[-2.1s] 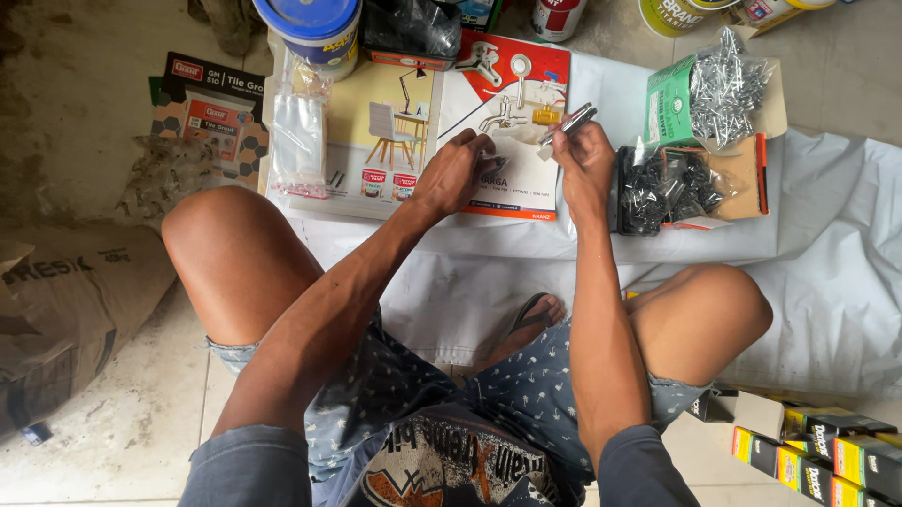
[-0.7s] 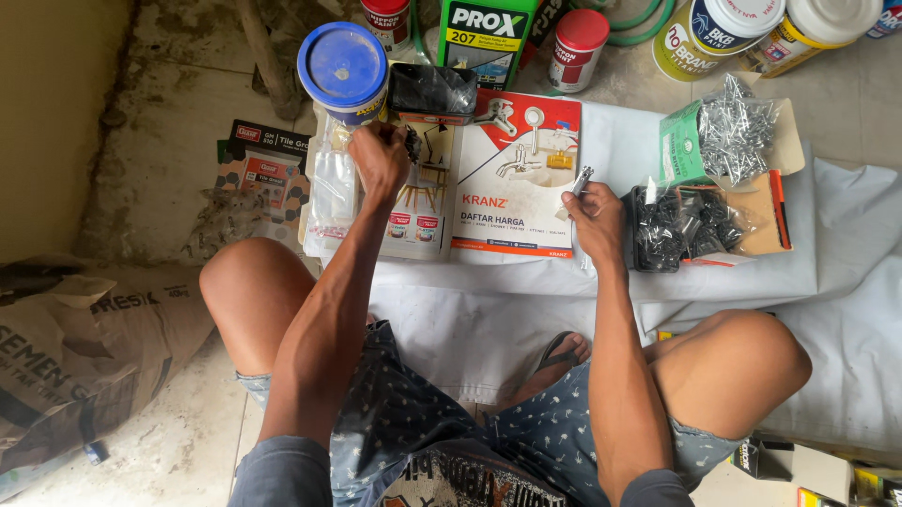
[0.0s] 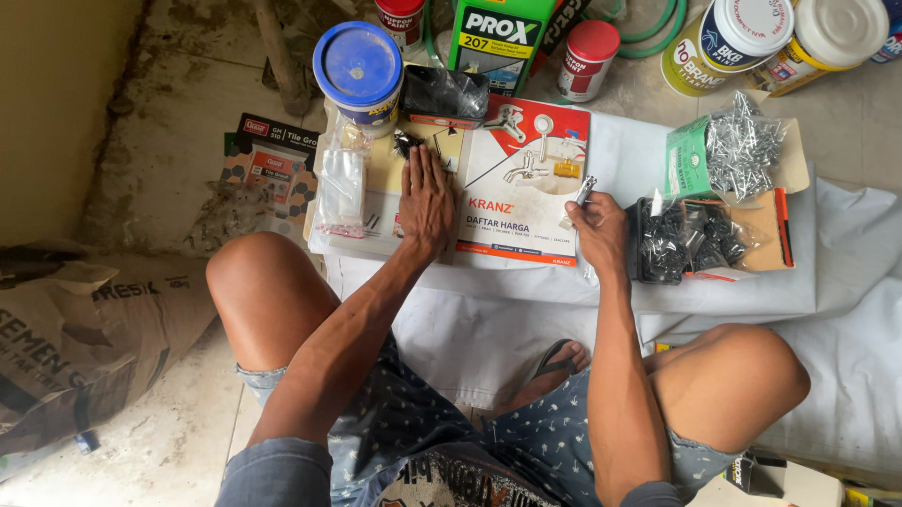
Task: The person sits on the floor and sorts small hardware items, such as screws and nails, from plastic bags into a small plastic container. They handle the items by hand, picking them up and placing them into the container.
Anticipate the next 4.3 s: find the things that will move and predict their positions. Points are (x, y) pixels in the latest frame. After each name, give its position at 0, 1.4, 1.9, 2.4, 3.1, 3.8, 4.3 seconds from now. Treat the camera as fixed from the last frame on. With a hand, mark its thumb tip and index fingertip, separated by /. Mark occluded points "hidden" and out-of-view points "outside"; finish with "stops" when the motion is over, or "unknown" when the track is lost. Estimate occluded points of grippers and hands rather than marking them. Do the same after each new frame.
small clear bag of black screws: hidden hidden (671, 212) (554, 203) (530, 207) (533, 216) (513, 222)
left hand: (458, 190)/(432, 155) (490, 201)/(490, 173) (496, 204)/(498, 179) (558, 240)/(551, 178) (547, 228)/(545, 210) (540, 209)/(546, 203) (512, 223)/(520, 213)
right hand: (566, 203)/(579, 199) (658, 205)/(687, 201) (690, 198)/(693, 196) (581, 196)/(576, 194) (540, 203)/(551, 179) (543, 202)/(555, 181) (517, 227)/(531, 200)

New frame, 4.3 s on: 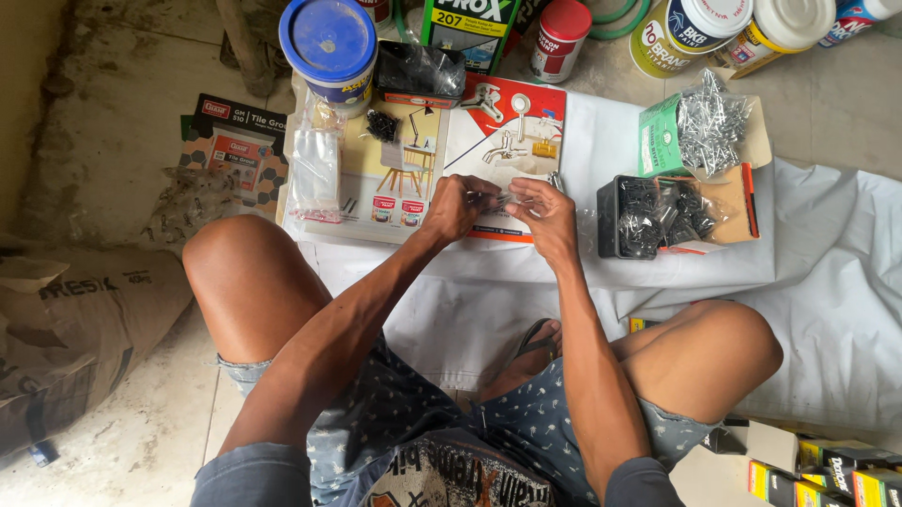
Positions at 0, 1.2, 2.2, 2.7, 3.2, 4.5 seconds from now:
right hand: (500, 207)/(513, 179) (504, 198)/(512, 179) (516, 194)/(523, 187) (519, 195)/(522, 189) (513, 202)/(518, 189) (521, 195)/(518, 185)

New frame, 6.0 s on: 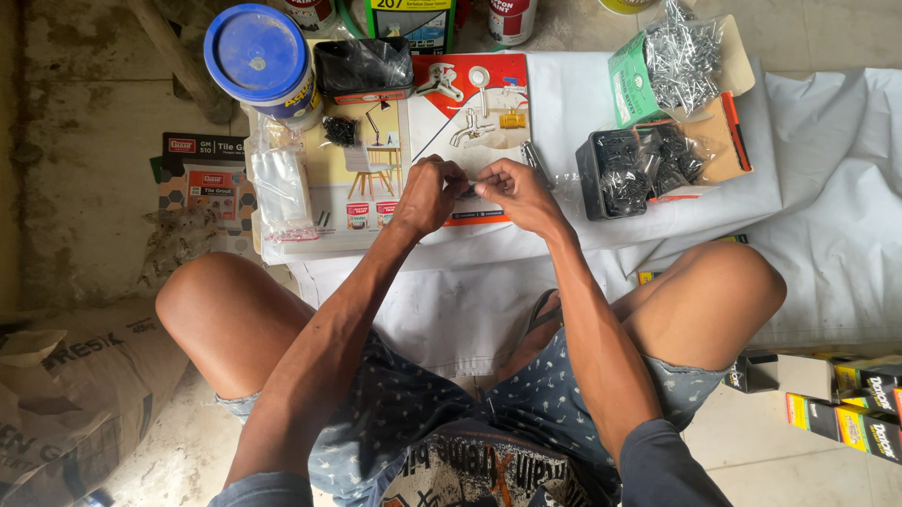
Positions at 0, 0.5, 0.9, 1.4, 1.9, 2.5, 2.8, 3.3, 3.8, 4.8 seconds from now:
small metal stapler: (534, 162) (534, 162) (534, 162) (534, 162) (534, 162) (534, 162) (534, 162) (534, 162) (525, 161) (453, 165)
right hand: (480, 188)/(479, 177) (480, 188)/(480, 185) (482, 187)/(481, 184) (476, 192)/(477, 180) (478, 187)/(478, 183) (476, 185)/(477, 181) (479, 185)/(478, 182) (480, 185)/(482, 183) (522, 172)/(540, 150) (474, 174)/(476, 151)

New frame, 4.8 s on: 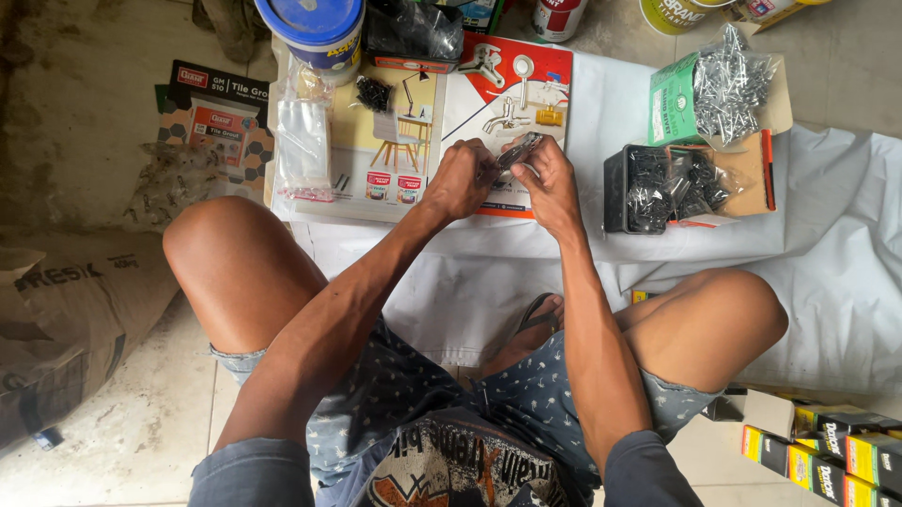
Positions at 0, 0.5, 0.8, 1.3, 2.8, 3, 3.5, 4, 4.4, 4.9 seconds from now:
small metal stapler: (519, 149) (514, 152) (513, 152) (514, 154) (550, 169) (552, 169) (552, 168) (557, 172) (567, 174) (567, 174)
small clear bag of black screws: (499, 170) (498, 173) (498, 175) (499, 176) (371, 116) (365, 115) (359, 115) (369, 116) stops
left hand: (492, 171)/(497, 170) (490, 172)/(498, 172) (491, 172)/(497, 171) (493, 172)/(499, 171) (383, 123)/(357, 114) (385, 132)/(335, 109) (438, 159)/(388, 111) (470, 160)/(430, 117) (491, 175)/(481, 145) (489, 173)/(485, 146)
right hand: (509, 165)/(516, 141) (506, 165)/(513, 142) (507, 164)/(511, 150) (511, 163)/(513, 156) (542, 179)/(555, 168) (542, 178)/(556, 166) (542, 177)/(555, 165) (560, 166)/(570, 158) (708, 160)/(708, 153) (680, 189)/(686, 177)

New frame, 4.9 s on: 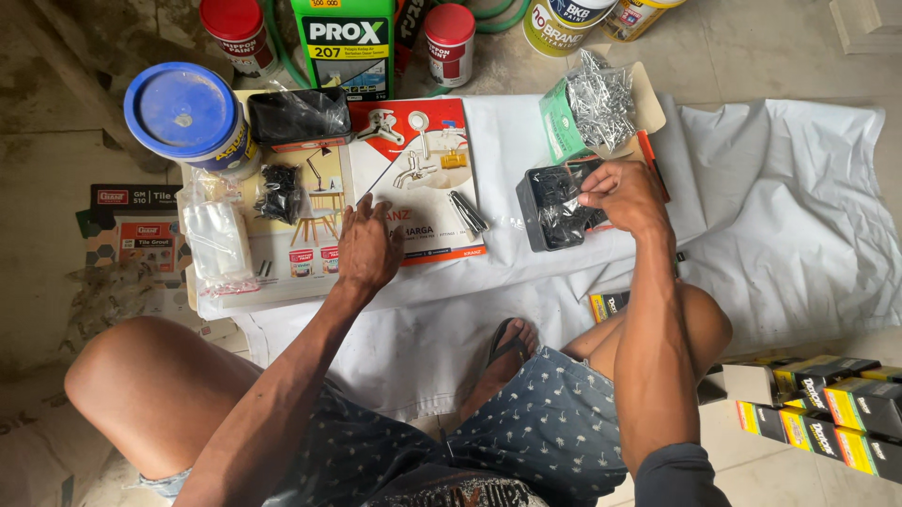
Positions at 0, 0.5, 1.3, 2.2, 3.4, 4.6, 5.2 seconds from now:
small clear bag of black screws: (572, 201) (439, 214) (413, 220) stops
left hand: (400, 230)/(391, 205) (469, 239)/(455, 193) (435, 225)/(433, 210) (409, 219)/(412, 215) (394, 218)/(397, 213) (397, 216)/(401, 213) (389, 214)/(392, 216)
right hand: (582, 203)/(583, 191) (449, 203)/(455, 182) (423, 210)/(426, 196) (415, 220)/(417, 213) (423, 213)/(424, 204) (425, 211)/(420, 208) (428, 206)/(427, 208)

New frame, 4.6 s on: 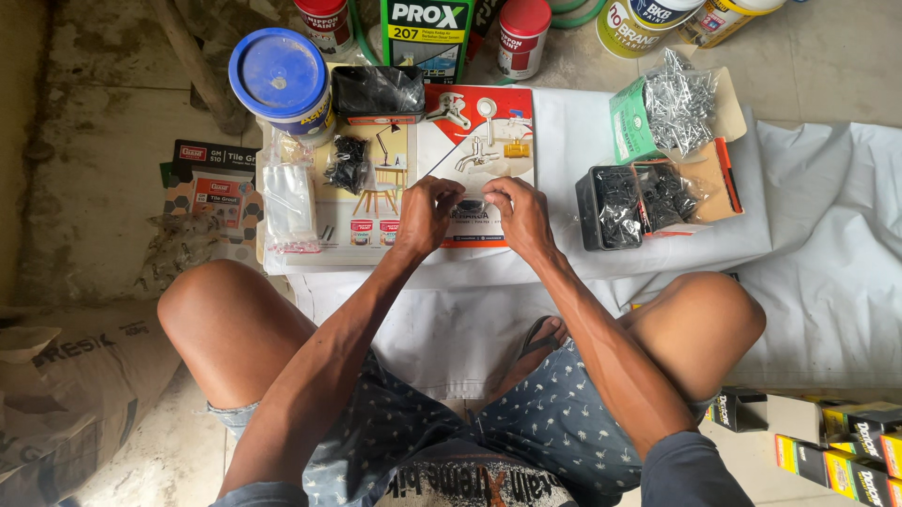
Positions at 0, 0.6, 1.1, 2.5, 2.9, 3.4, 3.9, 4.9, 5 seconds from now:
left hand: (458, 196)/(463, 193) (451, 194)/(453, 195) (450, 190)/(454, 195) (454, 197)/(462, 191) (450, 195)/(462, 193) (448, 201)/(456, 194) (445, 204)/(458, 199) (455, 216)/(463, 204) (452, 214)/(461, 205)
right hand: (487, 194)/(483, 190) (490, 189)/(489, 192) (476, 193)/(479, 180) (477, 193)/(478, 184) (480, 195)/(475, 187) (480, 198)/(470, 195) (482, 203)/(473, 200) (472, 210)/(473, 196) (472, 210)/(473, 195)

